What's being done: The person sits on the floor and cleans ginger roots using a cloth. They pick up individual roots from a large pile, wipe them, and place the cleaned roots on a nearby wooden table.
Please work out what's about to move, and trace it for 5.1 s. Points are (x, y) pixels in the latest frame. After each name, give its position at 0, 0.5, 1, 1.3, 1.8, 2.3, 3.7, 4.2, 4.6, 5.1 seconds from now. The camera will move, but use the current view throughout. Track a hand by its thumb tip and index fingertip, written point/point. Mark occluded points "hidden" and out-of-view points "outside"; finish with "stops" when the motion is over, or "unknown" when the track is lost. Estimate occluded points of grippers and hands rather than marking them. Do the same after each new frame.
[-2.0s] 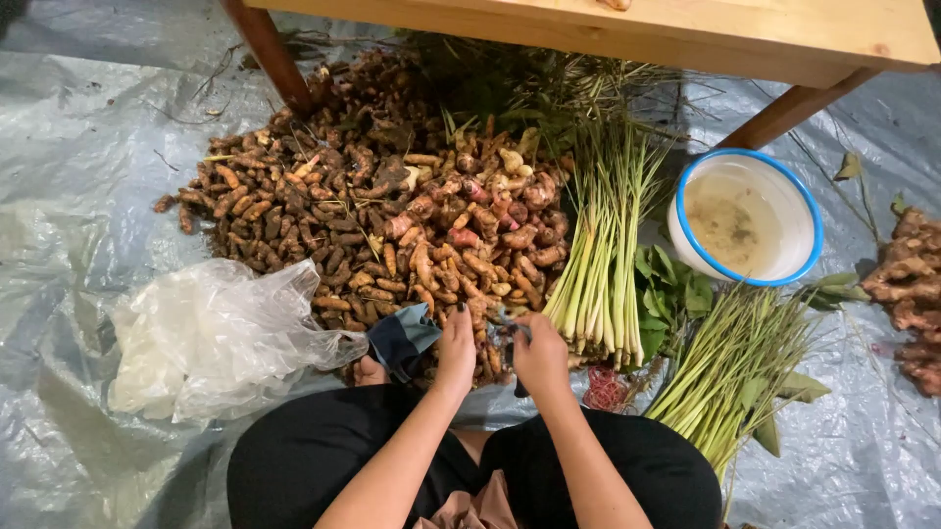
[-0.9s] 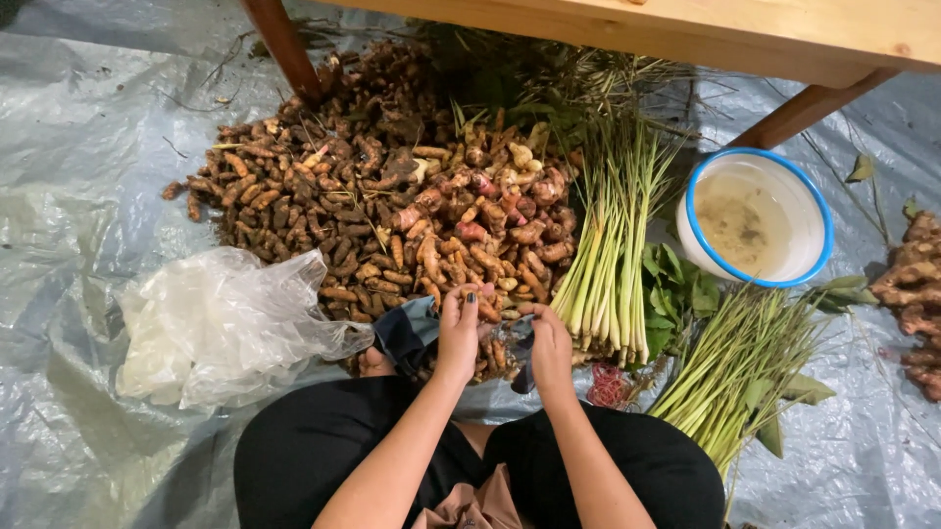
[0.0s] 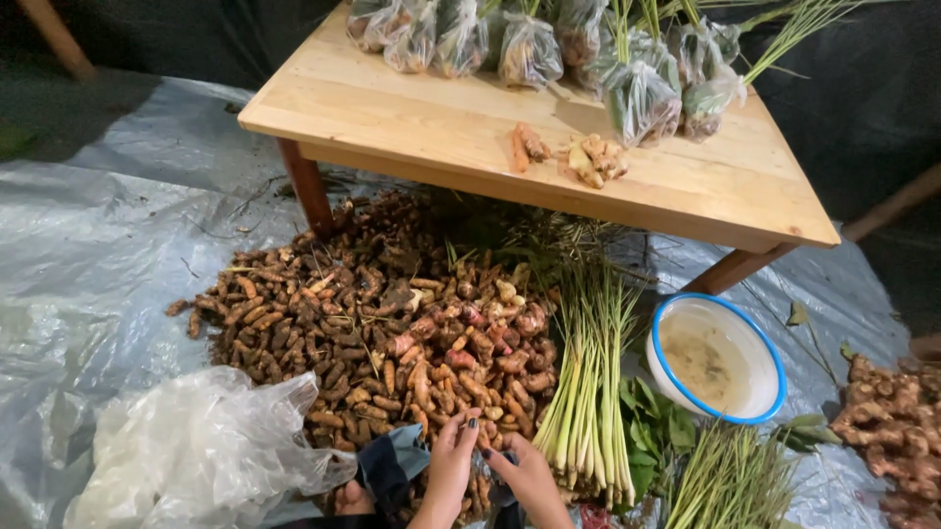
blue-grey cloth: (498, 482) (527, 391) (520, 246) (527, 281) (539, 344) (581, 440) (502, 474) (549, 424) (473, 440) (556, 427)
orange-brown ginger root: (485, 439) (511, 308) (520, 164) (521, 164) (510, 160) stops
orange-brown ginger root: hidden hidden hidden hidden hidden hidden (487, 408) (496, 421) (480, 433) (500, 445)
left hand: (473, 415)/(482, 411) (469, 421)/(466, 415) (493, 431)/(494, 436) (498, 441)/(502, 449) (480, 431)/(495, 443) (480, 440)/(477, 432) (483, 416)/(480, 404) (493, 432)/(488, 414) (503, 448)/(506, 433) (497, 451)/(490, 437)
right hand: (486, 443)/(507, 459) (519, 325)/(511, 349) (523, 176)/(524, 195) (518, 191)/(519, 213) (540, 292)/(535, 298) (602, 425)/(599, 413) (506, 417)/(502, 416) (560, 438)/(565, 423) (495, 460)/(486, 435) (576, 443)/(581, 422)

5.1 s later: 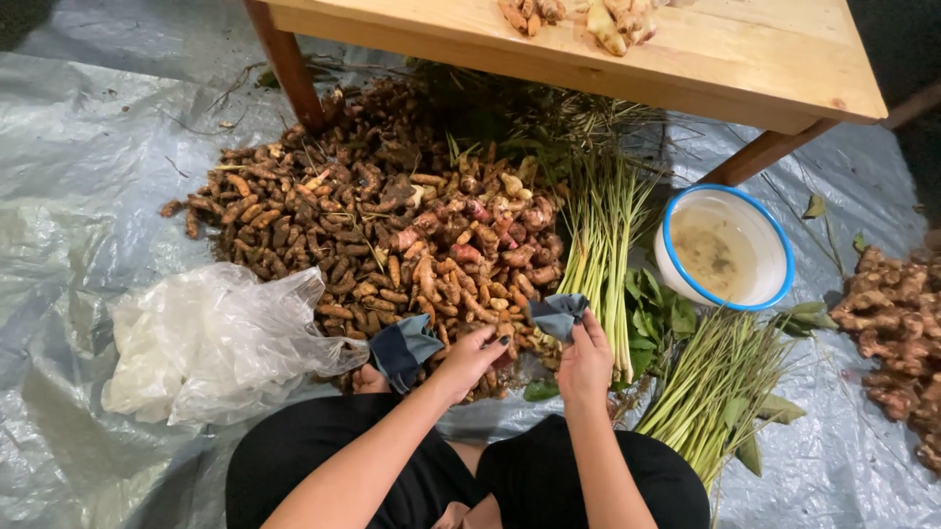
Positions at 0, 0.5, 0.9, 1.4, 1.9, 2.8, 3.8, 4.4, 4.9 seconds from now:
blue-grey cloth: (557, 314) (519, 333) (514, 333) (546, 317) (529, 323) (477, 333) (487, 323) (504, 313) (500, 350)
orange-brown ginger root: (501, 334) (502, 340) (493, 339) (519, 340) (504, 337) (473, 315) (479, 330) (494, 324) (486, 316)
left hand: (499, 339)/(492, 327) (512, 344)/(503, 336) (508, 345)/(506, 328) (506, 347)/(515, 331) (510, 351)/(511, 342) (476, 311)/(473, 305) (483, 317)/(487, 311) (503, 325)/(500, 308) (475, 318)/(475, 308)
right hand: (576, 328)/(583, 310) (522, 336)/(519, 326) (521, 333)/(520, 324) (552, 328)/(548, 321) (532, 326)/(537, 320) (495, 352)/(483, 339) (509, 345)/(491, 325) (513, 335)/(509, 310) (532, 346)/(515, 348)

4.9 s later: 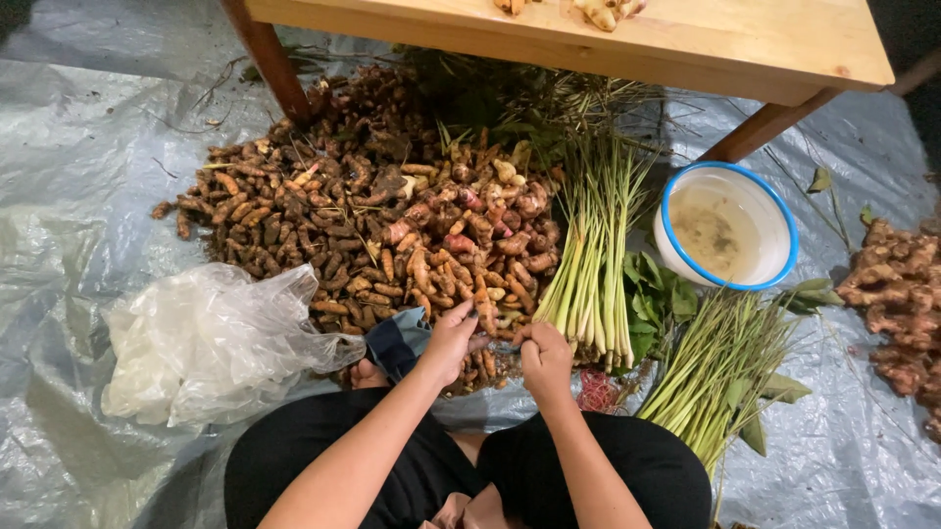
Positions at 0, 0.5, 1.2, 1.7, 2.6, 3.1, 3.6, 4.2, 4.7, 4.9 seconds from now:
blue-grey cloth: (497, 345) (501, 323) (508, 310) (496, 332) (499, 331) (514, 318) (529, 305) (535, 297) (486, 299) (497, 291)
orange-brown ginger root: (482, 310) (494, 322) (499, 322) (479, 316) (475, 177) outside outside stops
left hand: (471, 313)/(471, 302) (501, 328)/(503, 310) (506, 329)/(505, 310) (493, 321)/(484, 309) (485, 198)/(486, 182) outside outside (465, 283)/(471, 275) (461, 289)/(467, 279) (475, 284)/(470, 272)
right hand: (529, 340)/(512, 343) (512, 324)/(504, 305) (525, 324)/(514, 304) (507, 339)/(500, 311) (501, 314)/(497, 327) unknown

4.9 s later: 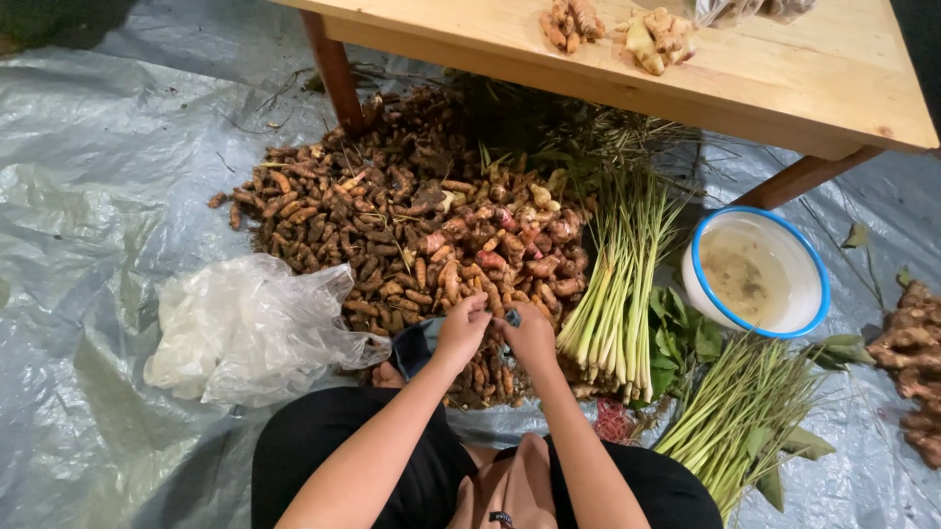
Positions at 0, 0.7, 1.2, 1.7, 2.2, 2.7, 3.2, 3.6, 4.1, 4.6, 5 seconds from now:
blue-grey cloth: (512, 317) (528, 319) (516, 328) (518, 331) (543, 349) (520, 344) (534, 349) (535, 352) (537, 344) (539, 341) (535, 353)
orange-brown ginger root: (493, 303) (507, 314) (503, 321) (504, 324) (515, 318) (506, 321) (515, 316) stops
left hand: (492, 309)/(488, 297) (508, 311)/(508, 319) (505, 309)/(501, 322) (503, 311)/(498, 324) (503, 312)/(503, 316) (514, 317)/(500, 333) (514, 324)/(509, 320) stops
right hand: (495, 319)/(505, 305) (533, 323)/(528, 307) (518, 336)/(515, 324) (516, 340)/(518, 329) (558, 325)/(551, 330) (513, 346)/(521, 331) (517, 343)/(525, 331) (514, 342)/(519, 334) (543, 329)/(541, 323) (544, 324)/(538, 324) (546, 333)/(543, 332)

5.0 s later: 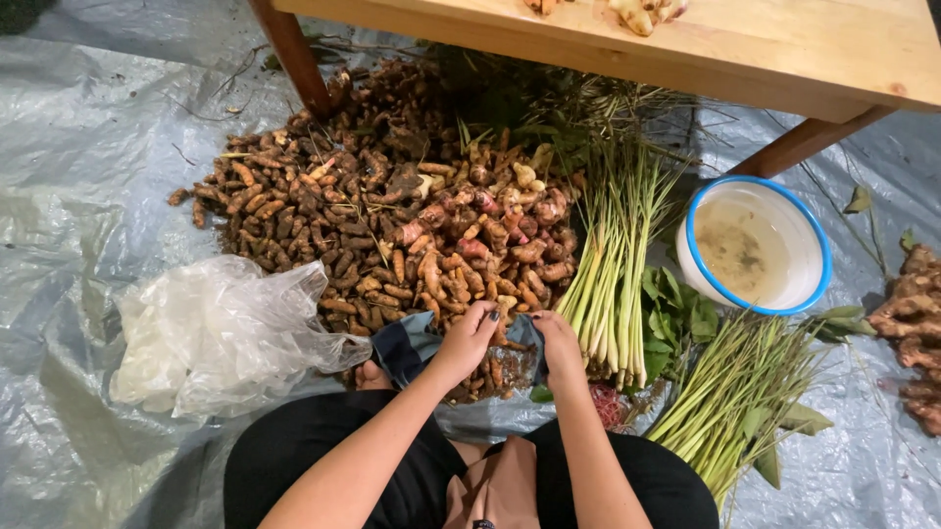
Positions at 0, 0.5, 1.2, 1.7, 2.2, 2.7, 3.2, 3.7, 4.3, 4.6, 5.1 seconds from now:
blue-grey cloth: (526, 339) (530, 329) (517, 343) (519, 349) (519, 338) (518, 334) (504, 341) (523, 330) (517, 330) (533, 326) (547, 325)
left hand: (495, 316)/(502, 311) (496, 314)/(498, 296) (500, 321)/(501, 310) (498, 324)/(503, 309) (498, 321)/(500, 307) (482, 308)/(481, 293) (483, 308)/(481, 299) (472, 296)/(472, 287) (487, 306)/(480, 292) (504, 321)/(507, 314) (500, 316)/(498, 325)
right hand: (538, 319)/(535, 317) (540, 321)/(534, 307) (517, 320)/(521, 317) (518, 324)/(518, 322) (517, 325)/(517, 320) (525, 320)/(525, 307) (500, 330)/(501, 322) (533, 317)/(529, 317) (507, 326)/(502, 306) (527, 324)/(525, 315) (555, 300)/(546, 295)

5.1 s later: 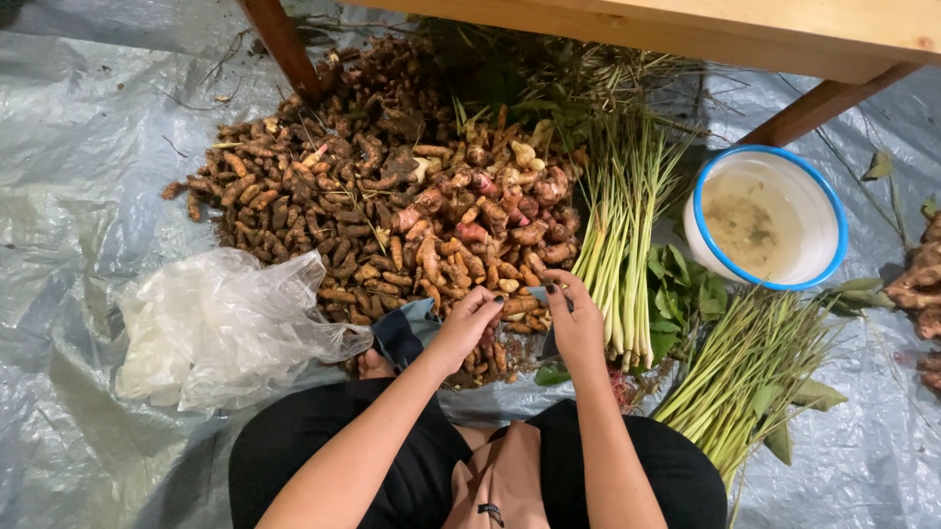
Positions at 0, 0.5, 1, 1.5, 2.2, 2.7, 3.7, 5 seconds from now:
blue-grey cloth: (547, 312) (543, 315) (512, 322) (514, 323) (529, 302) (516, 309) (510, 314) (522, 321)
orange-brown ginger root: (516, 306) (506, 307) (492, 307) (502, 310) (503, 293) (498, 285) (491, 307) (499, 317)
left hand: (500, 303)/(498, 312) (497, 305)/(502, 315) (490, 305)/(492, 321) (500, 317)/(497, 323) (486, 297)/(493, 293) (478, 293)/(486, 287) (486, 305)/(492, 319) (490, 308)/(485, 327)
right hand: (555, 286)/(546, 280) (547, 310)/(549, 289) (516, 321)/(508, 310) (509, 318)/(510, 311) (545, 299)/(554, 288) (533, 299)/(532, 295) (511, 315)/(504, 301) (518, 328)/(518, 319)

